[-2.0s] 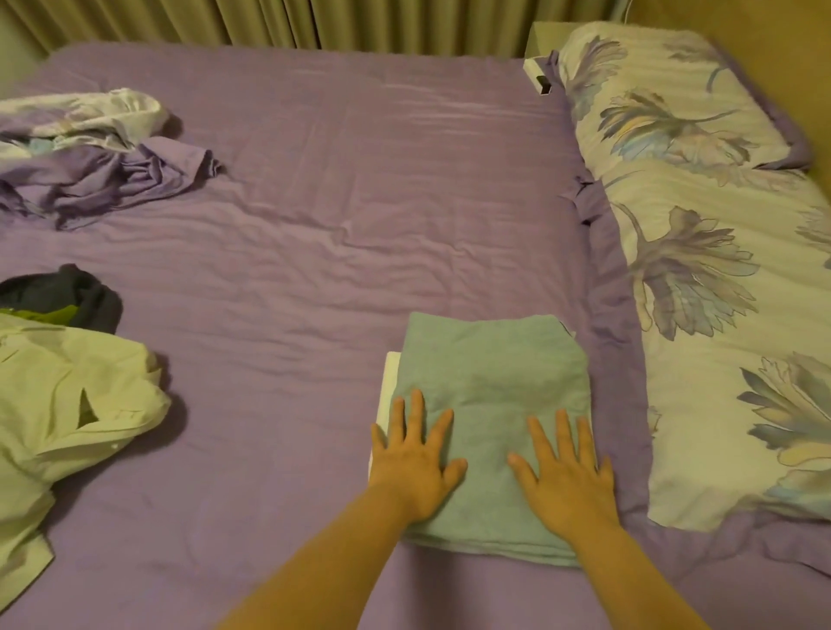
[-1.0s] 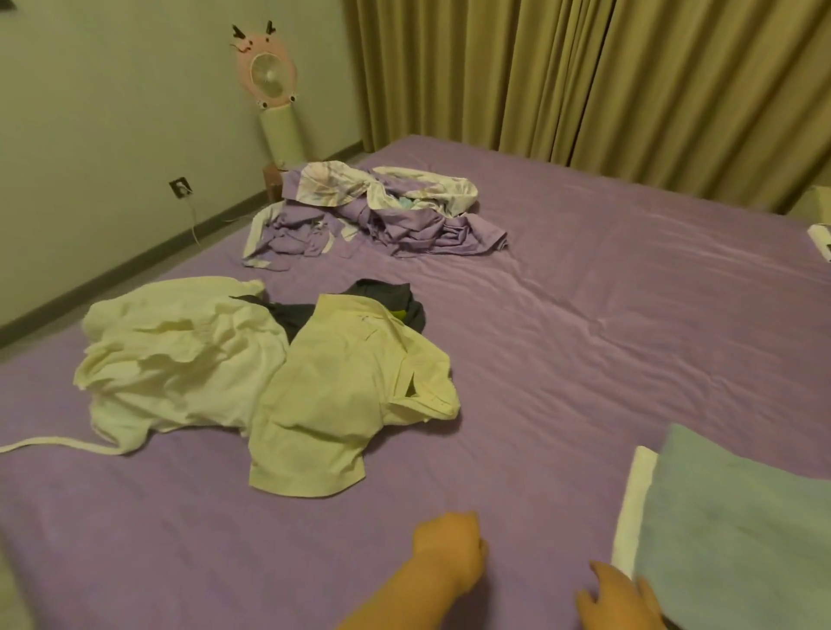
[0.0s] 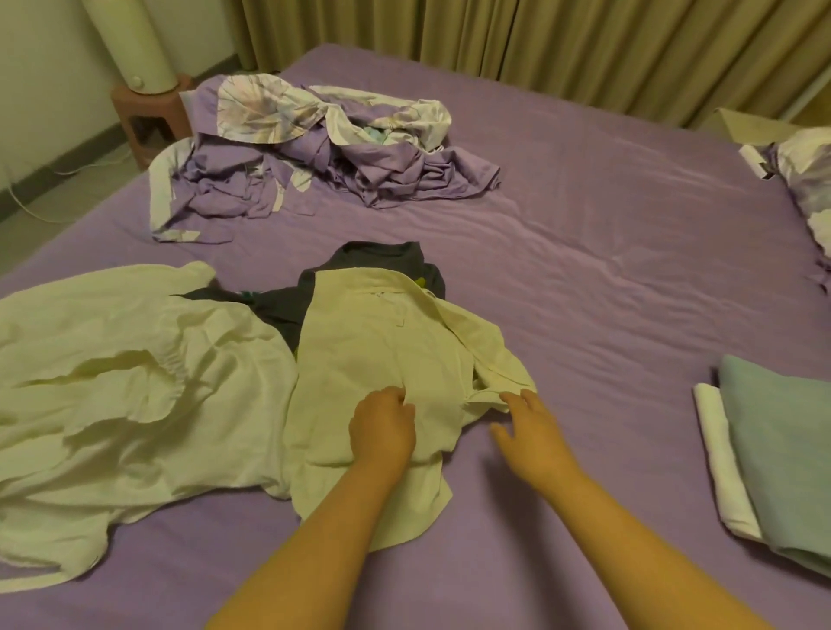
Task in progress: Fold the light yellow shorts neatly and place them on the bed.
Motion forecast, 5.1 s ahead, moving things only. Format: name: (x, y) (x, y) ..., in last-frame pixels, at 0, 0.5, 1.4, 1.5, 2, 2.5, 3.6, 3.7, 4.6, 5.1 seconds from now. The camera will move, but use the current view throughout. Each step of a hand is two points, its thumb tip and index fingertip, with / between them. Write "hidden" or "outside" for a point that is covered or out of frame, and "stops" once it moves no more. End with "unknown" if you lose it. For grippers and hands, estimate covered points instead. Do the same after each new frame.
light yellow shorts: (390, 383) (473, 364) outside outside outside outside (532, 618) (544, 622) outside outside
left hand: (404, 395)/(403, 394) (491, 214)/(513, 231) outside outside outside (595, 578)/(596, 570) (591, 569)/(575, 535) (607, 582)/(580, 530) outside (553, 629)/(562, 616)
right hand: (493, 420)/(503, 387) (576, 347)/(633, 277) outside outside outside outside (684, 533)/(670, 521) (692, 522)/(676, 497) outside outside

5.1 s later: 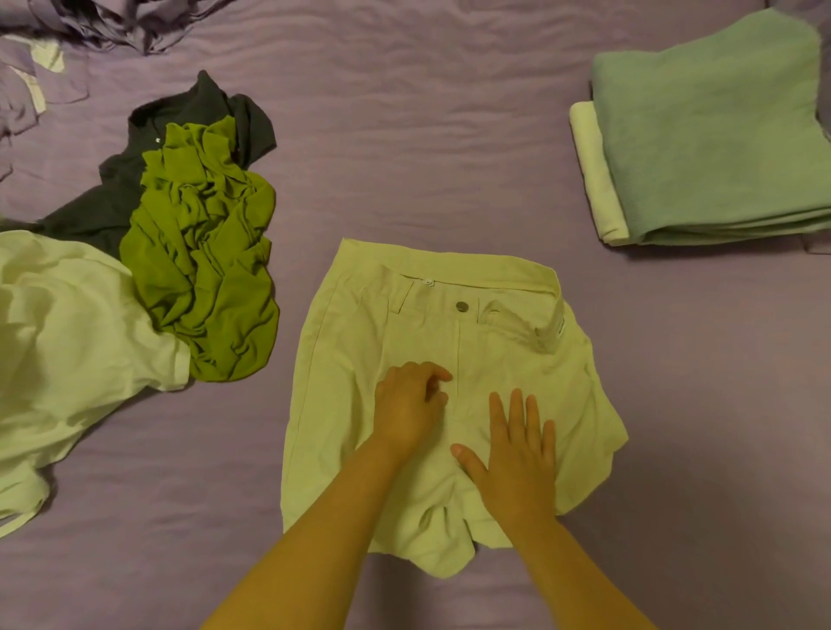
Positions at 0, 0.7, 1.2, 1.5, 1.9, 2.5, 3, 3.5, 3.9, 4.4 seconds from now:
left hand: (446, 390)/(454, 378) (461, 392)/(466, 381) (457, 390)/(460, 392) (459, 392)/(464, 387) (455, 390)/(456, 389) (457, 380)/(455, 375) (457, 377)/(457, 376) (469, 345)/(468, 344) (473, 336)/(470, 333) (469, 343)/(471, 341)
right hand: (460, 428)/(496, 411) (466, 411)/(487, 410) (451, 410)/(484, 388) (455, 407)/(488, 389) (442, 443)/(483, 380) (444, 420)/(458, 393) (446, 397)/(506, 367) (448, 395)/(504, 366) (455, 391)/(498, 364) (472, 360)/(500, 340)

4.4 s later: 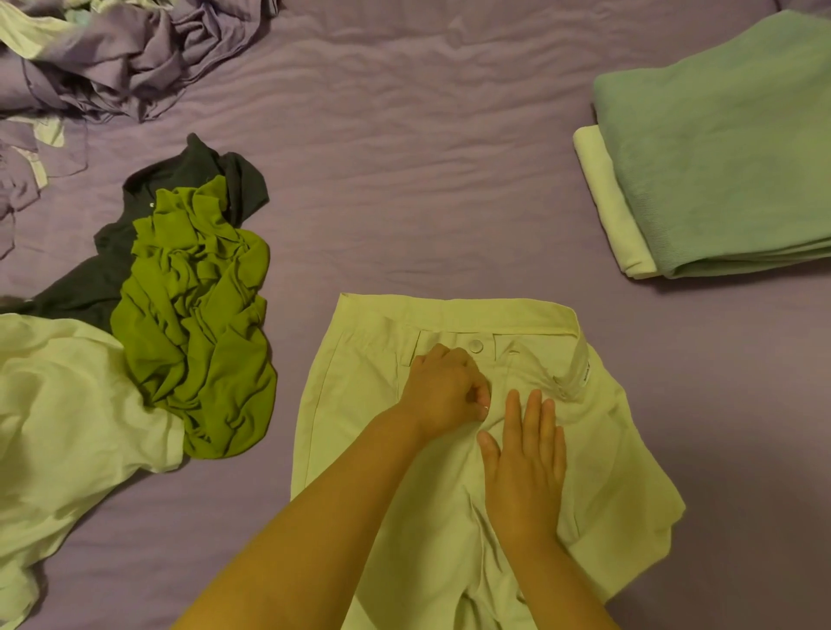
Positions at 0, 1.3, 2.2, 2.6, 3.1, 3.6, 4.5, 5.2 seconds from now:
light yellow shorts: (467, 468) (472, 456) (475, 449) (476, 450) (476, 463) (478, 467) (478, 458) (458, 436)
left hand: (484, 401)/(487, 399) (453, 290)/(465, 299) (483, 334)/(469, 338) (483, 339)/(465, 358) (491, 344)/(487, 371) (491, 348)/(498, 360) (420, 365)/(409, 332) (353, 309)/(326, 324)
right hand: (489, 421)/(520, 393) (486, 427)/(500, 395) (501, 342)/(502, 345) (496, 358)/(491, 358) (497, 359)/(497, 369) (489, 359)/(480, 351) (531, 355)/(525, 327) (520, 312)/(555, 305)

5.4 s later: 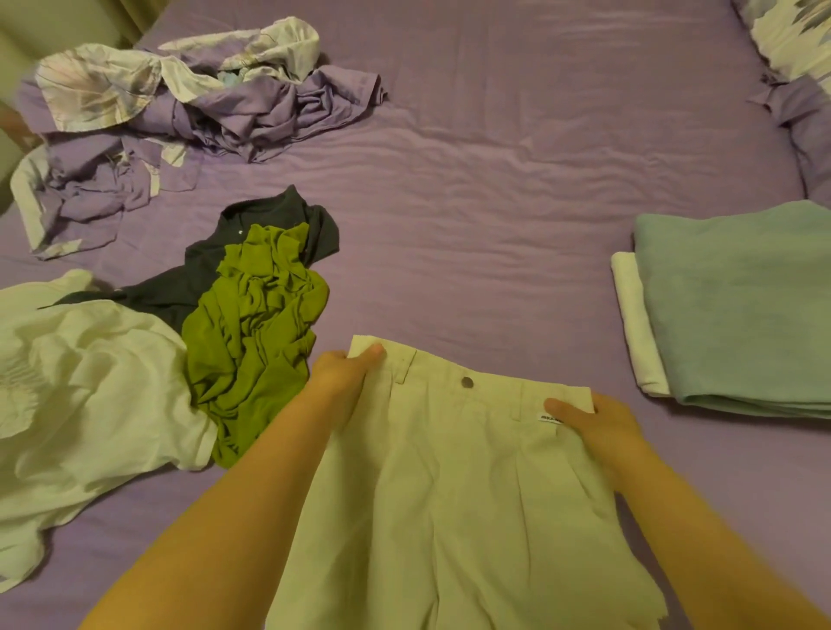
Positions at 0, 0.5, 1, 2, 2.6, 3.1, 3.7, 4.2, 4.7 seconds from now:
light yellow shorts: (454, 500) (505, 561) hidden hidden hidden hidden hidden hidden hidden
left hand: (380, 344)/(369, 362) (301, 295)/(294, 327) unknown
right hand: (546, 401)/(551, 403) (705, 409)/(690, 382) unknown

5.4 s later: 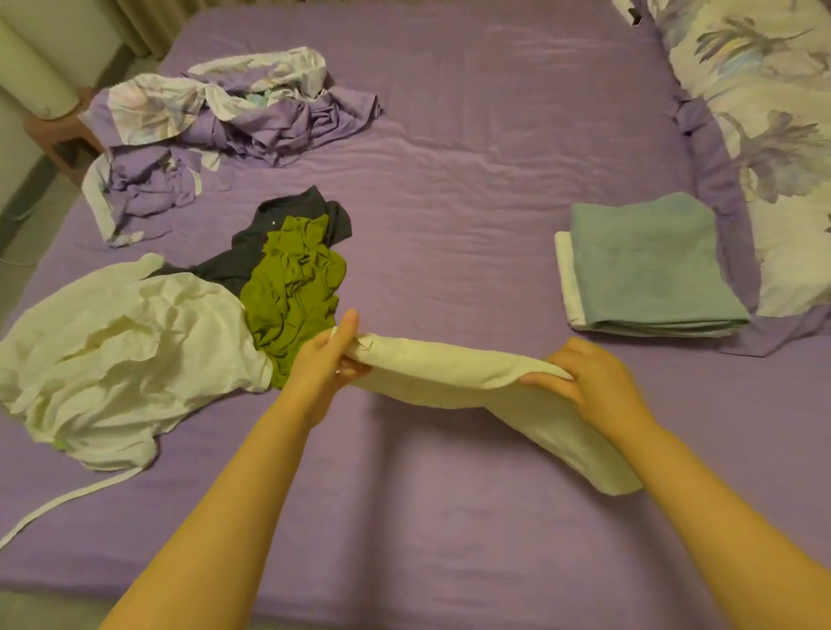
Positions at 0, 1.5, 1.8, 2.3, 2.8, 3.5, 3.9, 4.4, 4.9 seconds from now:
light yellow shorts: (487, 387) (433, 446) (439, 447) (447, 449) (449, 464) (444, 461) (444, 456) (432, 454) (438, 453)
left hand: (358, 312)/(365, 340) (517, 499)/(501, 499) (534, 519)/(525, 509) (496, 481)/(491, 449) (523, 513)/(526, 487) (478, 468)/(465, 421) (458, 451)/(435, 397) (395, 432)/(379, 403) (351, 428)/(305, 406)
right hand: (524, 375)/(540, 379) (549, 530)/(557, 517) (551, 512)/(552, 501) (547, 539)/(558, 506) (585, 566)/(585, 537) (522, 474)/(516, 450) (477, 441)/(481, 399) (434, 432)/(453, 390) (362, 439)/(381, 411)

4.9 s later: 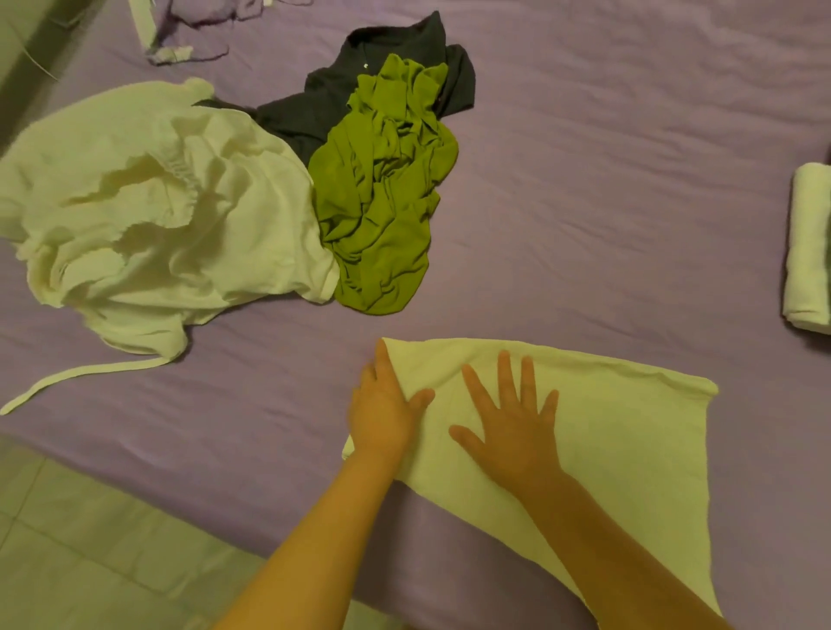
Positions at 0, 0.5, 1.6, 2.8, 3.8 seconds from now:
light yellow shorts: (552, 455) (638, 510) (619, 494) outside outside
left hand: (433, 384)/(376, 339) (475, 349)/(527, 383) (621, 455)/(597, 397) outside/(819, 265) outside
right hand: (451, 408)/(473, 369) (446, 404)/(464, 344) (666, 461)/(661, 441) outside outside

